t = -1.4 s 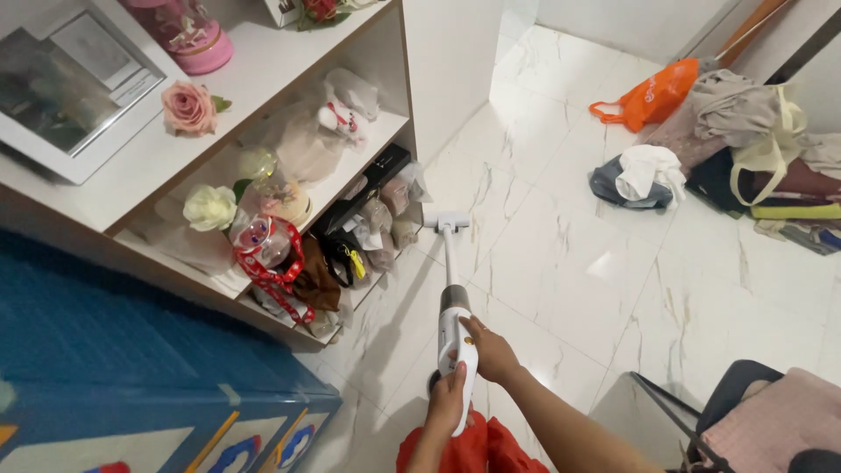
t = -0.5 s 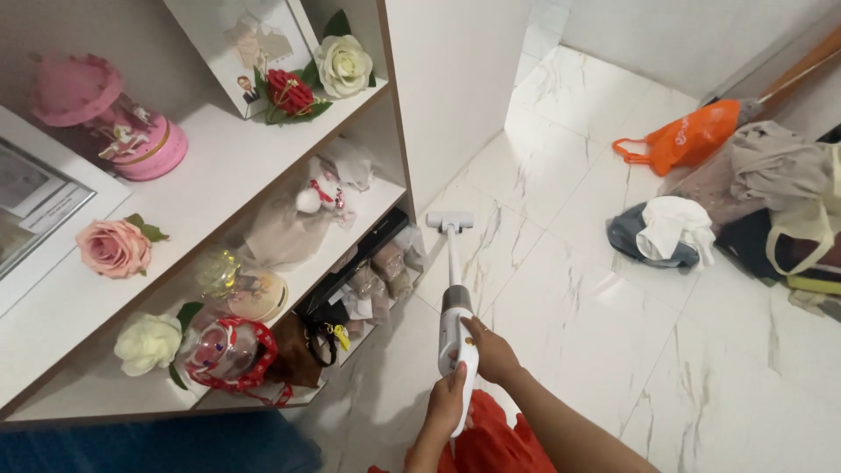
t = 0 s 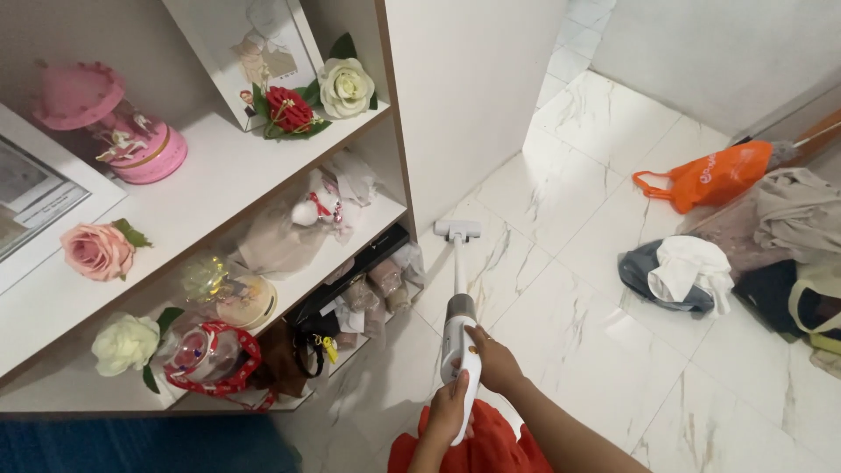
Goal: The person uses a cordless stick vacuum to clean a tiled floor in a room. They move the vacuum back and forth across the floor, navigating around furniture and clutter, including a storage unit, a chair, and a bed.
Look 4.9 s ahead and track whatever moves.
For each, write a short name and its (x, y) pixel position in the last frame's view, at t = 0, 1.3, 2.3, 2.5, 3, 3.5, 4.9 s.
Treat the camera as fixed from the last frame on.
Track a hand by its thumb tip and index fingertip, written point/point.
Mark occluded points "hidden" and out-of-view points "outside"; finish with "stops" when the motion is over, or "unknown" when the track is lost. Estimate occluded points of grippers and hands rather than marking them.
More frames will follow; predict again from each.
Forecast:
white cordless stick vacuum: (460, 310) outside (450, 386) (466, 341) (488, 267) (496, 250) outside
left hand: (464, 371)/(477, 393) outside (451, 467)/outside (468, 410)/(480, 435) (494, 316)/(501, 337) (499, 292)/(507, 317) outside
right hand: (451, 363)/(467, 326) outside (440, 446)/(460, 401) (457, 397)/(474, 358) (486, 320)/(495, 289) (487, 299)/(501, 271) outside

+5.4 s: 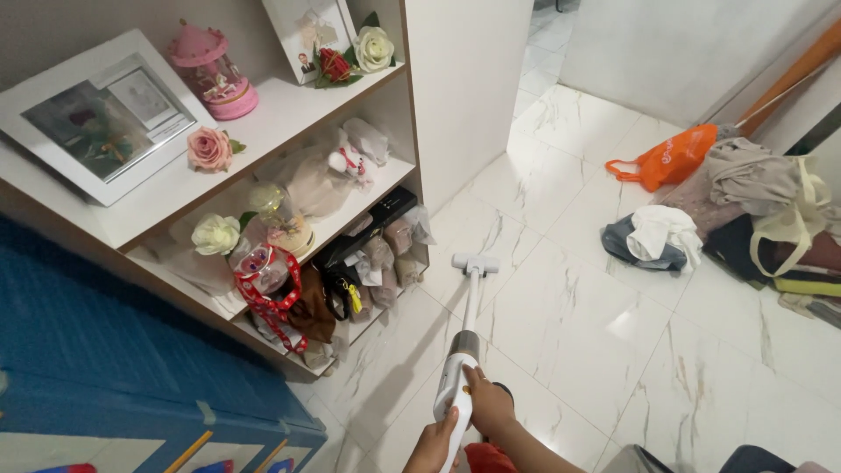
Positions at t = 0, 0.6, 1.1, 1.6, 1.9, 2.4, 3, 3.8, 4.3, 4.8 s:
white cordless stick vacuum: (465, 346) (481, 274) (492, 213) (505, 194) (507, 201) (499, 255) (471, 350) (491, 285) (513, 211) (513, 201)
left hand: (455, 407)/(466, 442) (477, 320)/(486, 346) (493, 246)/(500, 275) (512, 219)/(519, 245) (511, 228)/(520, 255) (499, 289)/(507, 320) (453, 407)/(458, 451) (481, 329)/(489, 364) (512, 235)/(517, 264) (510, 222)/(516, 251)
right hand: (457, 402)/(466, 366) (467, 322)/(482, 298) (483, 257)/(494, 239) (512, 240)/(509, 220) (511, 243)/(509, 228) (498, 301)/(503, 278) (452, 402)/(470, 370) (481, 347)/(492, 311) (515, 260)/(514, 236) (510, 248)/(512, 227)

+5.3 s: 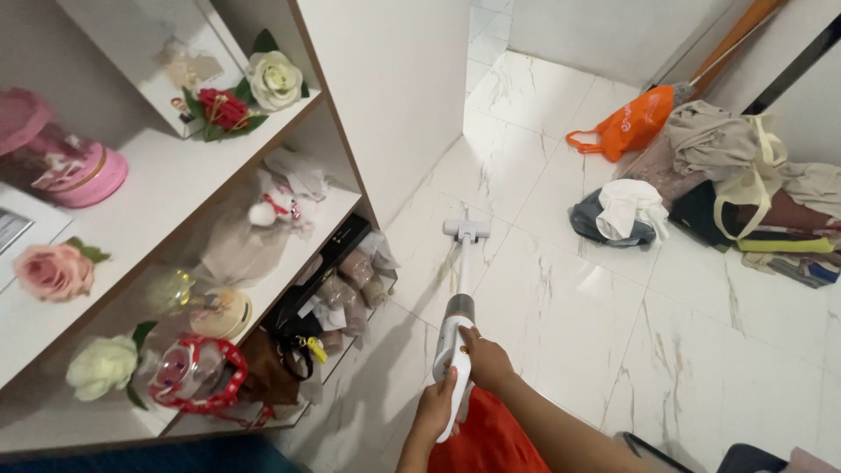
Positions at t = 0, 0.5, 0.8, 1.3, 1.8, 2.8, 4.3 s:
white cordless stick vacuum: (460, 310) (446, 433) (445, 459) (451, 407) (465, 296) (472, 218) (434, 442)
left hand: (453, 365)/(466, 388) outside outside outside (466, 354)/(478, 388) (471, 249)/(483, 274) outside
right hand: (444, 362)/(462, 328) outside/(449, 446) outside/(448, 469) (436, 472)/(456, 427) (469, 354)/(471, 319) (464, 263)/(472, 239) outside/(440, 436)

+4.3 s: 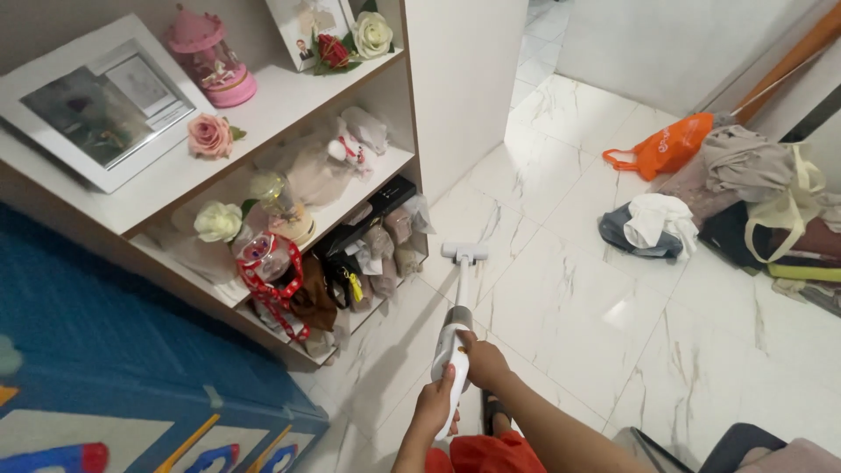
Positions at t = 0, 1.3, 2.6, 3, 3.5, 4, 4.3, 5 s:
white cordless stick vacuum: (459, 321) (453, 238) (446, 331) (445, 377) (461, 329) (476, 238) (483, 222) (475, 300)
left hand: (451, 363)/(463, 399) (449, 264)/(461, 291) (444, 379)/(462, 412) (439, 442)/outside (459, 383)/(472, 425) (478, 273)/(492, 305) (489, 252)/(501, 282) (475, 347)/(491, 381)
right hand: (448, 361)/(461, 332) (443, 279)/(454, 257) (437, 376)/(449, 345) (431, 431)/(446, 391) (457, 377)/(462, 349) (475, 276)/(476, 262) (490, 270)/(483, 248) (479, 337)/(474, 321)

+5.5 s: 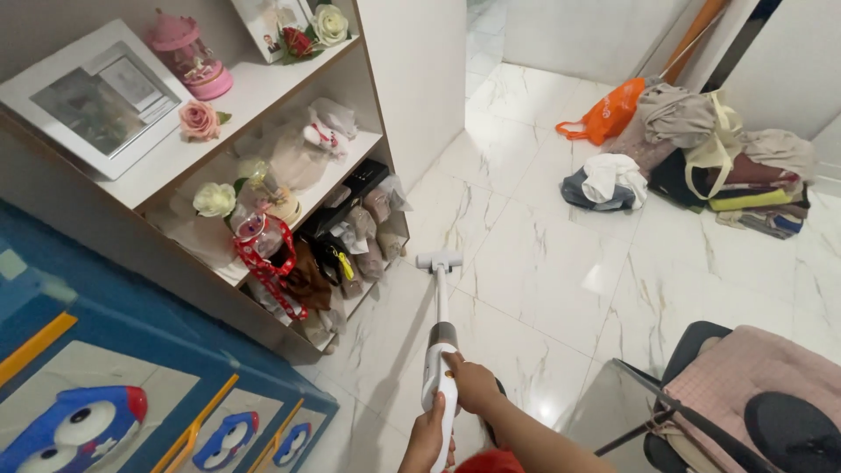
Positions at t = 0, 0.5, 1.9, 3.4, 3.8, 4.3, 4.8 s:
white cordless stick vacuum: (443, 338) (447, 341) (498, 196) (433, 391) (435, 347) (464, 239) (471, 172)
left hand: (439, 391)/(455, 432) (436, 396)/(457, 430) (495, 214)/(503, 243) (408, 452)/outside (417, 396)/(427, 438) (466, 274)/(475, 305) (476, 191)/(487, 216)
right hand: (432, 389)/(446, 356) (457, 397)/(449, 360) (501, 245)/(500, 222) (433, 438)/(434, 400) (429, 390)/(434, 360) (458, 281)/(469, 259) (467, 210)/(476, 194)

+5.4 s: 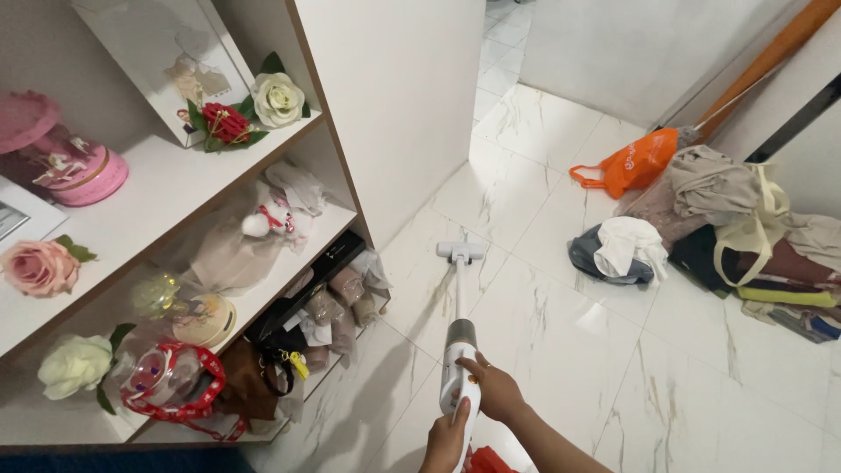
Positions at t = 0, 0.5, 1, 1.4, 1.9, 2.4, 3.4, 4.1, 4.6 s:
white cordless stick vacuum: (461, 335) (437, 453) outside outside outside (474, 367) (472, 425) outside outside
left hand: (466, 396)/(473, 423) outside outside outside outside (473, 431)/outside outside outside outside
right hand: (454, 392)/(457, 362) outside/(432, 470) outside outside outside (469, 424)/(469, 398) (477, 468)/(465, 459) outside outside

